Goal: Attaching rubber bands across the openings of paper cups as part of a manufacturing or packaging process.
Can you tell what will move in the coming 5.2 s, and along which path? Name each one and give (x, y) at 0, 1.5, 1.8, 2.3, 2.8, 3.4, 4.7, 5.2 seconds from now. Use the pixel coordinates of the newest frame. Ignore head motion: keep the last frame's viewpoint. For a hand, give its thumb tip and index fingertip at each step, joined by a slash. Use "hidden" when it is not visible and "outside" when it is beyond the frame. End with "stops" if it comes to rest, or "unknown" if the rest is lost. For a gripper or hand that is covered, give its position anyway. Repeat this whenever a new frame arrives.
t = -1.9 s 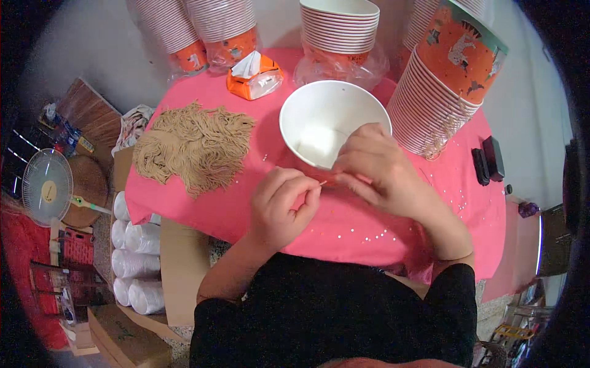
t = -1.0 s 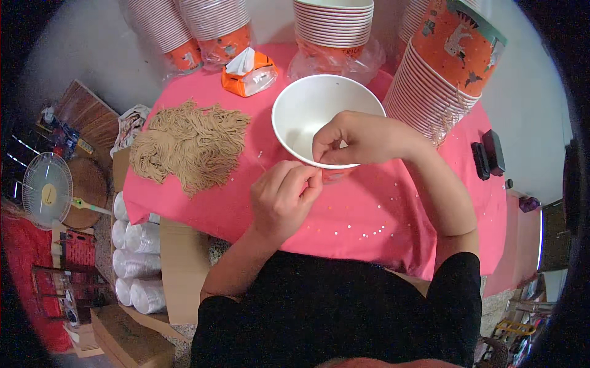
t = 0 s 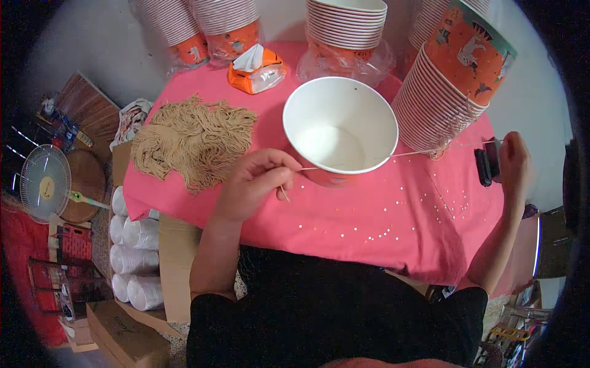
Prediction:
piece of tan twine: (400, 155) (331, 155) (337, 154) (334, 154) (332, 166) (329, 180) (310, 164) (311, 161)
left hand: (285, 171)/(297, 164) (318, 157)/(319, 156) (318, 155)/(320, 157) (311, 158)/(315, 155) (307, 157)/(310, 154) (310, 167)/(309, 162) (300, 159)/(304, 158) (302, 159)/(305, 161)
right hand: (505, 139)/(506, 140) (349, 158)/(346, 149) (343, 147)/(340, 133) (345, 159)/(349, 145) (335, 164)/(341, 152) (323, 166)/(330, 156) (323, 172)/(325, 164) (320, 166)/(323, 159)

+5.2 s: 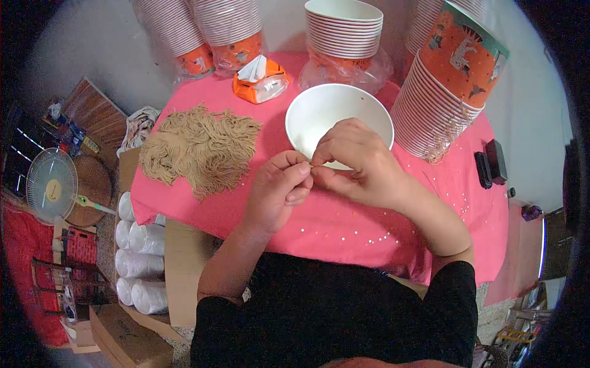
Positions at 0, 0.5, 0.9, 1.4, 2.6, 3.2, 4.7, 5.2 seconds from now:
orange paper bucket with white interior: (337, 129) (337, 129) (337, 129) (337, 129) (337, 129) (337, 129) (357, 140) (355, 137)
piece of tan twine: (311, 167) (315, 167) (321, 169) (313, 174) (327, 129) (334, 127) (384, 118) (368, 132)
left hand: (302, 165)/(306, 167) (306, 170)/(307, 166) (309, 169)/(308, 167) (296, 163)/(296, 161) (289, 165)/(288, 162) (317, 187)/(313, 169) (327, 107)/(330, 93) (356, 116)/(362, 105)
right hand: (319, 171)/(322, 164) (326, 171)/(331, 163) (335, 172)/(336, 164) (326, 182)/(332, 163) (361, 110)/(363, 98) (367, 122)/(370, 117) (357, 72)/(350, 71) (331, 72)/(321, 70)

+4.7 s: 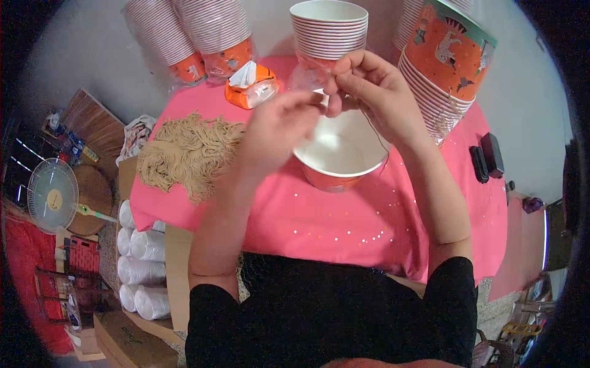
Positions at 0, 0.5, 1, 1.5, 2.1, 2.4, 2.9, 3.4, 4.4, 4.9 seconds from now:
piece of tan twine: (367, 118) (352, 132) (338, 122) (310, 114) (329, 126) (338, 133) (341, 143) (338, 140) (332, 132) (330, 132)
left hand: (312, 110)/(316, 96) (339, 117)/(347, 105) (325, 178)/(341, 199) (319, 182)/(327, 186) (323, 185)/(321, 167) (305, 196)/(313, 185) (295, 202)/(306, 195) (295, 203)/(307, 190) (293, 193)/(302, 184) (295, 187)/(302, 177)
right hand: (337, 74)/(331, 73) (312, 76)/(303, 74) (350, 60)/(343, 56) (332, 178)/(311, 155) (353, 139)/(352, 138) (359, 152)/(358, 150) (360, 184)/(366, 180) (358, 188)/(361, 183) (355, 185)/(358, 181) (349, 186)/(356, 179)

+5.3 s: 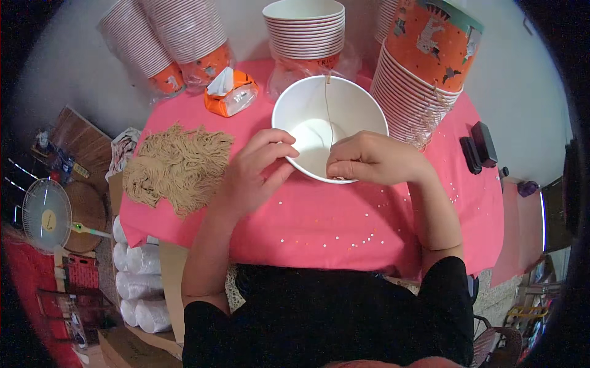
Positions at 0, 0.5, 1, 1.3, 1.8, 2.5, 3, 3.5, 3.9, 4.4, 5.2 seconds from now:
orange paper bucket with white interior: (330, 130) (343, 116) (344, 113) (343, 115) (342, 120) (332, 141) (333, 134) stops
piece of tan twine: (330, 120) (353, 101) (355, 100) (316, 140) (305, 142) (306, 161) (333, 157) (311, 162) (275, 126) (293, 129) (307, 148)
left hand: (286, 167)/(291, 153) (308, 154)/(304, 143) (313, 146)/(310, 142) (305, 142)/(303, 138) (262, 108)/(268, 111) (280, 105)/(282, 99) (310, 132)/(309, 128) (304, 160)/(309, 158) (279, 135)/(283, 130) (283, 136)/(284, 128) (294, 144)/(295, 141)
right hand: (336, 183)/(336, 176) (339, 158)/(333, 153) (327, 149)/(323, 145) (334, 138)/(332, 137) (337, 150)/(343, 152) (323, 186)/(315, 184) (348, 154)/(349, 147) (311, 147)/(314, 131) (298, 147)/(301, 130) (303, 138)/(312, 136) (319, 148)/(324, 138)

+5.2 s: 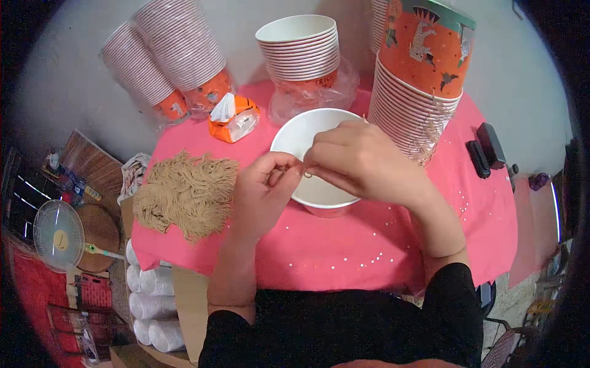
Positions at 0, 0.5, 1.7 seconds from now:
right hand: (319, 172)/(322, 162) (310, 173)/(314, 165) (310, 167)/(307, 163)

